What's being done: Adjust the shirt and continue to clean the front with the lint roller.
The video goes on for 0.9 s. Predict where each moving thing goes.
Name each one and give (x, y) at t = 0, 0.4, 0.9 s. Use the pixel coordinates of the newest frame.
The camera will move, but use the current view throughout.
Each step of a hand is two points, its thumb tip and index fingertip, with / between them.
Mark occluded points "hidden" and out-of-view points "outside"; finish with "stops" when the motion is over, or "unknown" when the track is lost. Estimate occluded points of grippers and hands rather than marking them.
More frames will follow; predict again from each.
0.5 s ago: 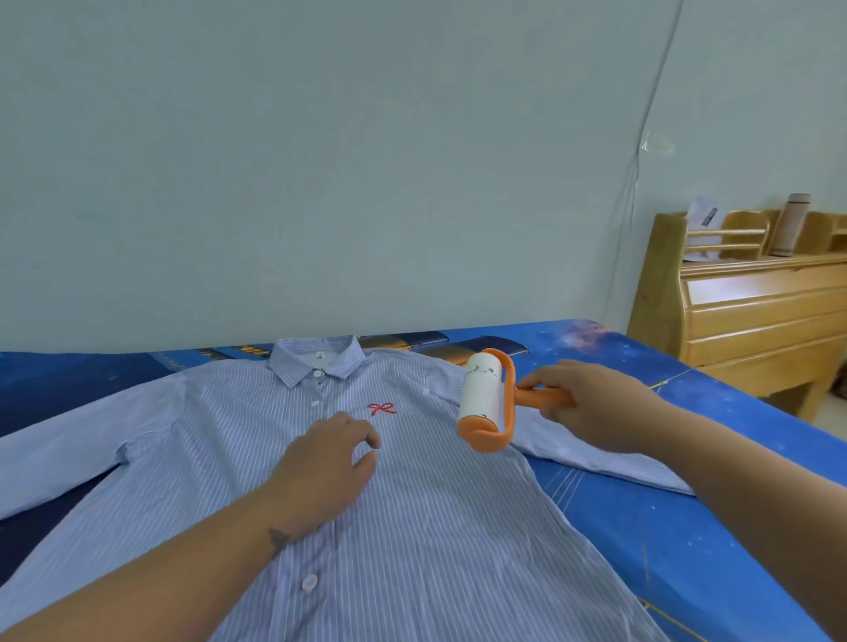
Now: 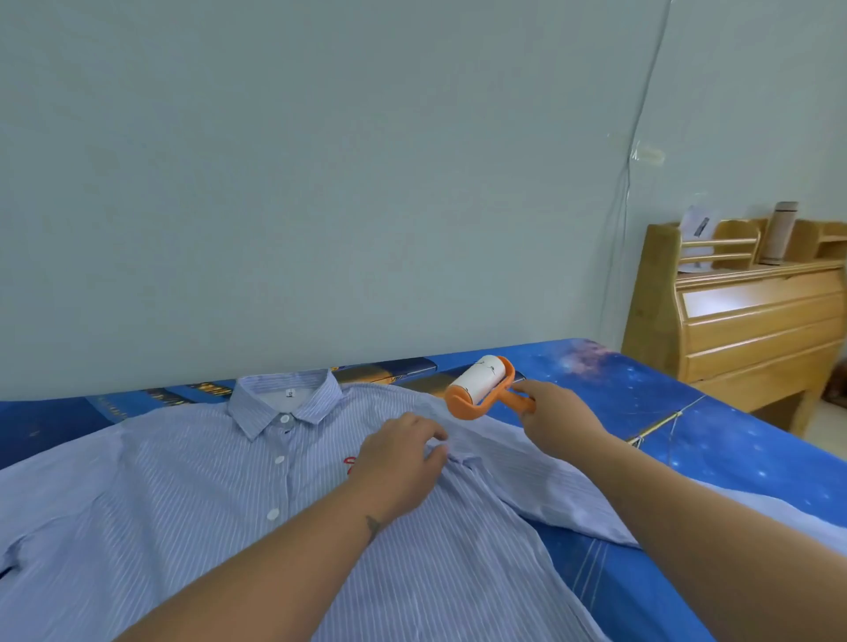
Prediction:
left hand: (445, 439)/(447, 432) (453, 429)/(459, 444) (455, 433)/(463, 437)

